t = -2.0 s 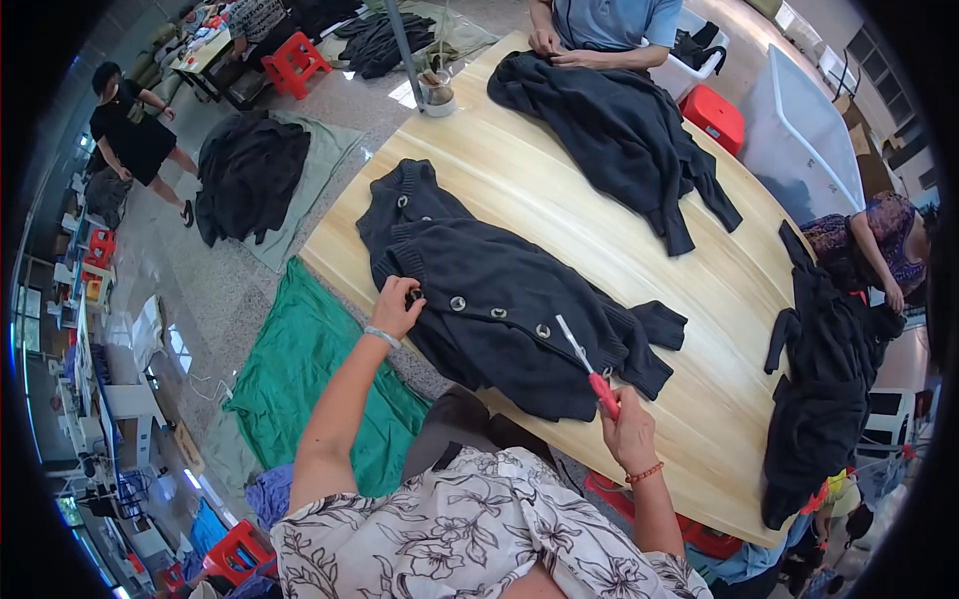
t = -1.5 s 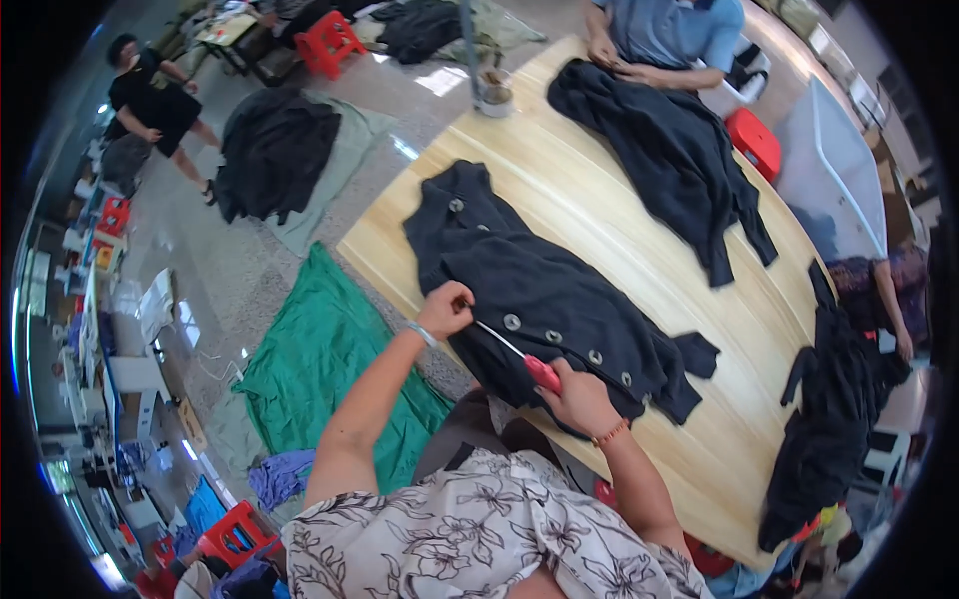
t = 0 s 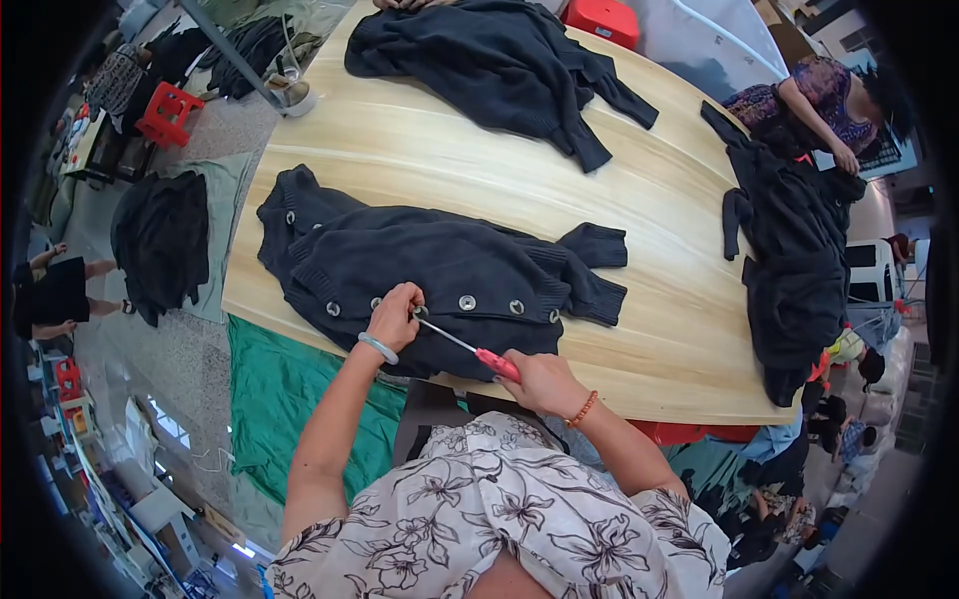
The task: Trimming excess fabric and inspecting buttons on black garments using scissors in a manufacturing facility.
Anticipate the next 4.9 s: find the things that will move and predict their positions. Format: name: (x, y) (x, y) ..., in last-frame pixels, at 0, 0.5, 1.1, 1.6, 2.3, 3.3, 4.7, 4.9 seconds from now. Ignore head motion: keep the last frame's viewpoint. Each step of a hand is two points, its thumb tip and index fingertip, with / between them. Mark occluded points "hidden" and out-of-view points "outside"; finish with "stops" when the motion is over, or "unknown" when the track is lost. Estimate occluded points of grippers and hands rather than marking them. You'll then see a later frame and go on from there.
red air blow gun with long metal nozzle: (496, 362) (555, 359) (575, 372) (571, 372) (603, 376) (597, 252) (516, 292) (395, 323)
black buttoned knit cardigan: (442, 285) (443, 284) (454, 284) (453, 285) (434, 281) (432, 288) (423, 266) (413, 257)
left hand: (414, 318)/(417, 304) (477, 303)/(478, 290) (513, 317)/(509, 299) (505, 321)/(503, 306) (543, 322)/(544, 317) (350, 262)/(360, 250) (332, 269)/(329, 251) (326, 289)/(323, 273)
right hand: (503, 378)/(512, 366) (558, 373)/(559, 359) (574, 383)/(576, 372) (571, 389)/(578, 381) (596, 390)/(603, 386) (588, 277)/(593, 244) (498, 311)/(511, 300) (383, 348)/(398, 328)

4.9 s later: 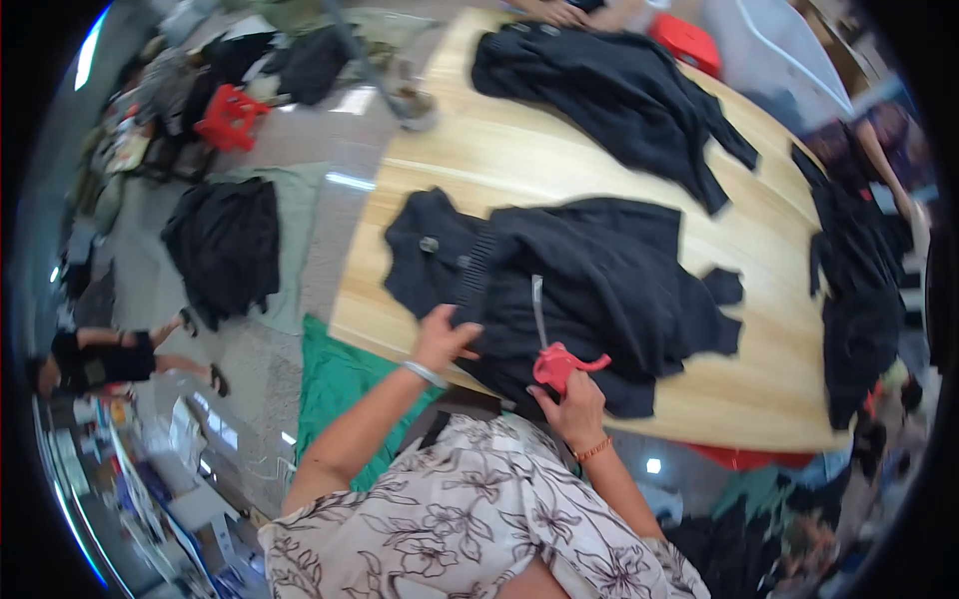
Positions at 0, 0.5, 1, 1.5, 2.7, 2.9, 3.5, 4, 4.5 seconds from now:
red air blow gun with long metal nozzle: (556, 365) (697, 372) (739, 334) (712, 402) (625, 344) (574, 330) (582, 378) (588, 414) (593, 403)
black buttoned knit cardigan: (577, 299) (578, 298) (576, 312) (569, 308) (582, 278) (602, 279) (633, 269) (579, 295) (569, 298)
left hand: (480, 327)/(469, 307) (462, 335)/(470, 326) (519, 245)/(496, 222) (644, 366)/(669, 341) (583, 298)/(592, 267) (555, 280)/(560, 252) (555, 270)/(575, 245) (519, 226)/(502, 183) (512, 218)/(512, 201)
right hand: (541, 389)/(560, 370) (686, 398)/(695, 383) (742, 354)/(747, 359) (717, 415)/(721, 404) (638, 372)/(640, 356) (582, 359)/(592, 352) (562, 380)/(572, 375) (588, 432)/(603, 406) (601, 425)/(604, 390)

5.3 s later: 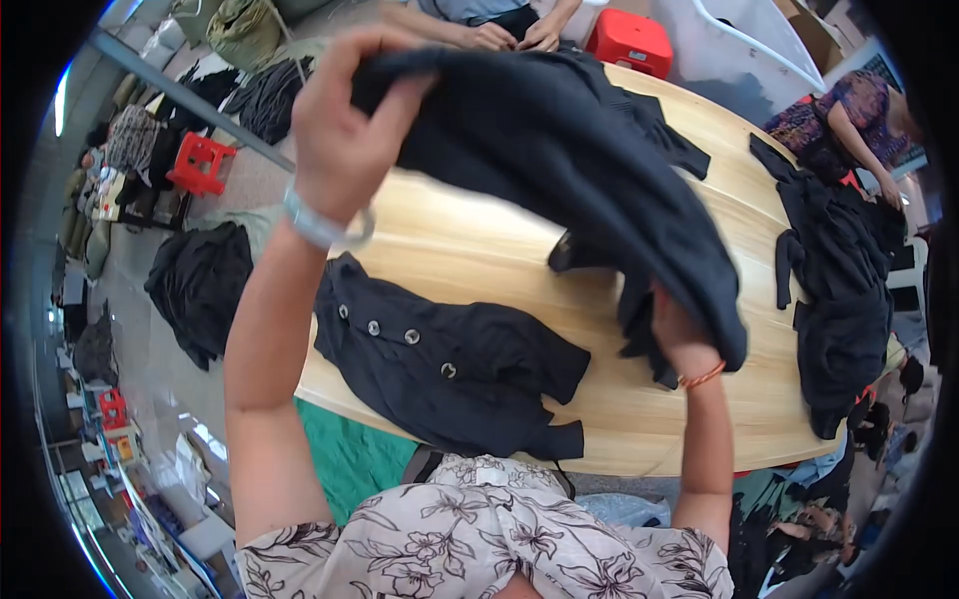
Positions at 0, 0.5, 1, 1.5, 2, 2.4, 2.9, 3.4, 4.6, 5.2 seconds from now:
red air blow gun with long metal nozzle: (524, 412) (536, 390) (609, 365) (550, 443) (471, 376) (457, 355) (477, 384) (471, 391) (499, 409) (540, 430)
black buttoned knit cardigan: (584, 172) (554, 172) stops
black buttoned knit cardigan: (450, 367) (441, 367) (471, 348) (477, 341) (487, 335) (481, 332) (484, 337) (484, 335) (490, 333) (482, 337)
left hand: (420, 78)/(409, 49) (352, 309)/(335, 296) (413, 297)/(406, 285) (393, 277)/(392, 276) (415, 301)/(409, 290) (410, 300)/(405, 292) (409, 313)/(414, 319) (405, 307)/(411, 311) (422, 335)/(425, 341) (458, 378)/(459, 388)
right hand: (654, 289)/(660, 260) (527, 412)/(545, 395) (602, 387)/(611, 378) (560, 457)/(566, 443) (473, 390)/(480, 377) (459, 369)/(469, 357) (485, 397)/(485, 381) (479, 403)/(476, 385) (506, 419)/(506, 406) (546, 441)/(541, 421)

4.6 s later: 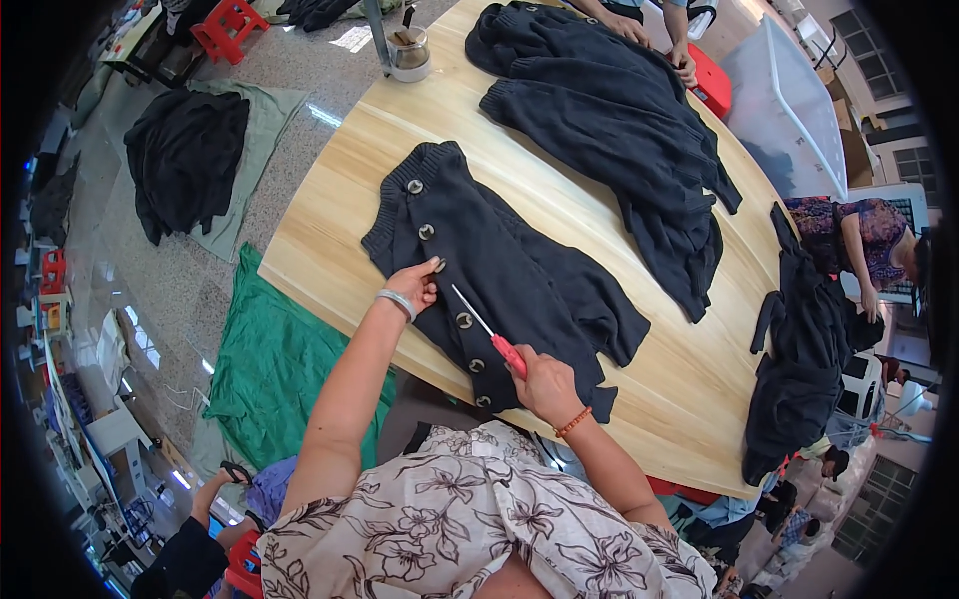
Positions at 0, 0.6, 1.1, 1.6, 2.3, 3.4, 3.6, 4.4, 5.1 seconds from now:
red air blow gun with long metal nozzle: (508, 355) (539, 388) (521, 387) (553, 421) (547, 427) (555, 417) (556, 418) (563, 458) (565, 451)
left hand: (437, 257)/(438, 264) (465, 312)/(460, 324) (446, 302)/(454, 315) (467, 358)/(467, 362) (454, 345)/(441, 335) (424, 348)/(427, 354) (479, 384)/(467, 368) (475, 379)/(483, 384) (489, 385)/(494, 383)
right hand: (514, 366)/(516, 354) (543, 400)/(543, 378) (527, 399)/(529, 383) (561, 433)/(557, 413) (553, 437)/(550, 416) (561, 428)/(555, 405) (563, 430)/(559, 408) (570, 469)/(565, 448) (570, 466)/(568, 447)

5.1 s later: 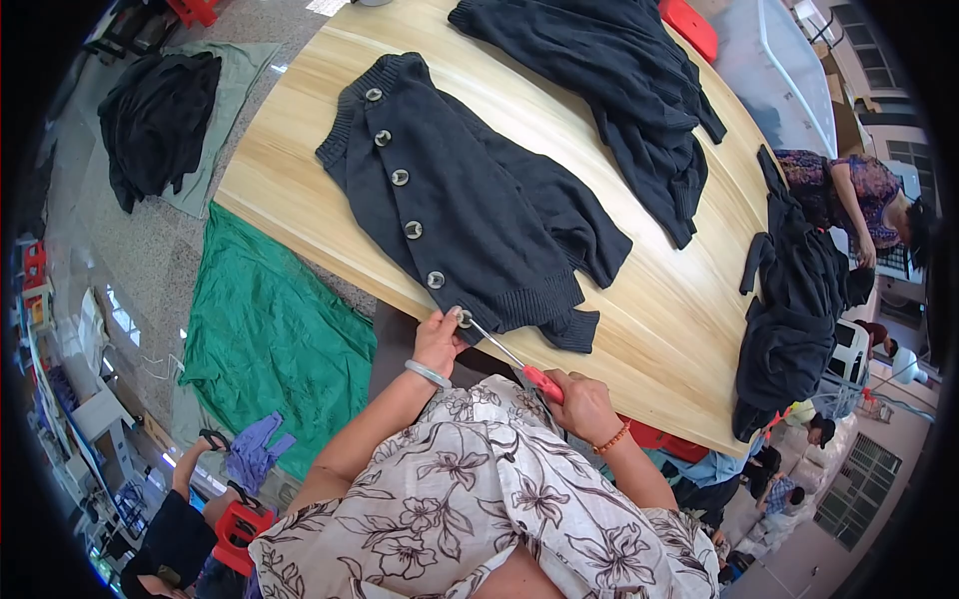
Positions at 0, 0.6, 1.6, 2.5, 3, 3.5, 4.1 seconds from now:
red air blow gun with long metal nozzle: (542, 383) (542, 354) (522, 327) (593, 206) (567, 250) (514, 290) (555, 220)
black buttoned knit cardigan: (472, 207) (470, 203) (467, 200) (459, 192) (479, 181) (469, 187) (498, 158)
left hand: (455, 308)/(461, 307) (417, 240)/(411, 227) (420, 244)/(416, 233) (563, 141)/(575, 144) (352, 145)/(357, 114) (325, 172)/(320, 147) (356, 142)/(367, 115)
right hand: (548, 401)/(545, 379) (546, 368)/(543, 342) (527, 339)/(527, 319) (580, 227)/(586, 220) (543, 270)/(564, 256) (508, 323)/(520, 297) (529, 243)/(557, 223)

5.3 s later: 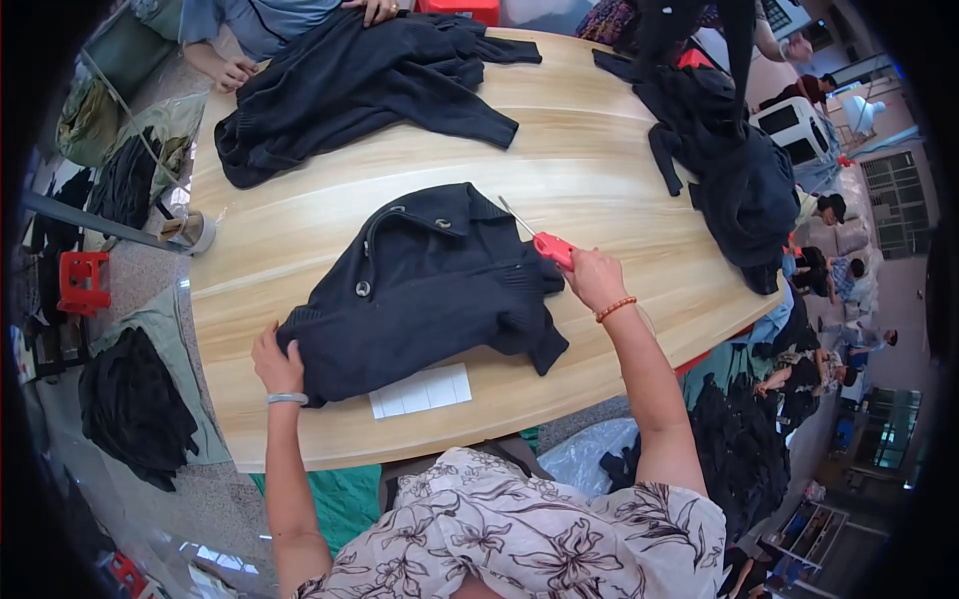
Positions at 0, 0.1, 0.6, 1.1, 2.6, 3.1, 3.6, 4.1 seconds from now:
red air blow gun with long metal nozzle: (553, 249) (563, 256) (596, 320) (432, 341) (666, 193) (560, 297) (622, 228) (550, 345)
black buttoned knit cardigan: (423, 297) (425, 295) (421, 299) (395, 289) (371, 187) stops
black buttoned knit cardigan: (689, 37) (689, 37) (689, 37) (689, 37) (689, 37) (766, 180) (681, 247) (502, 366)
left hand: (286, 339)/(276, 325) (337, 333)/(319, 308) (520, 328)/(520, 300) (530, 330)/(533, 297) (413, 261)/(408, 221) (556, 321)/(548, 288) (392, 411)/(393, 408) (376, 365)/(353, 335)
right hand: (562, 268)/(577, 265) (570, 271)/(584, 271) (607, 329)/(609, 320) (466, 346)/(468, 330) (644, 201)/(663, 215) (558, 319)/(551, 302) (613, 257)/(623, 237) (550, 371)/(553, 349)

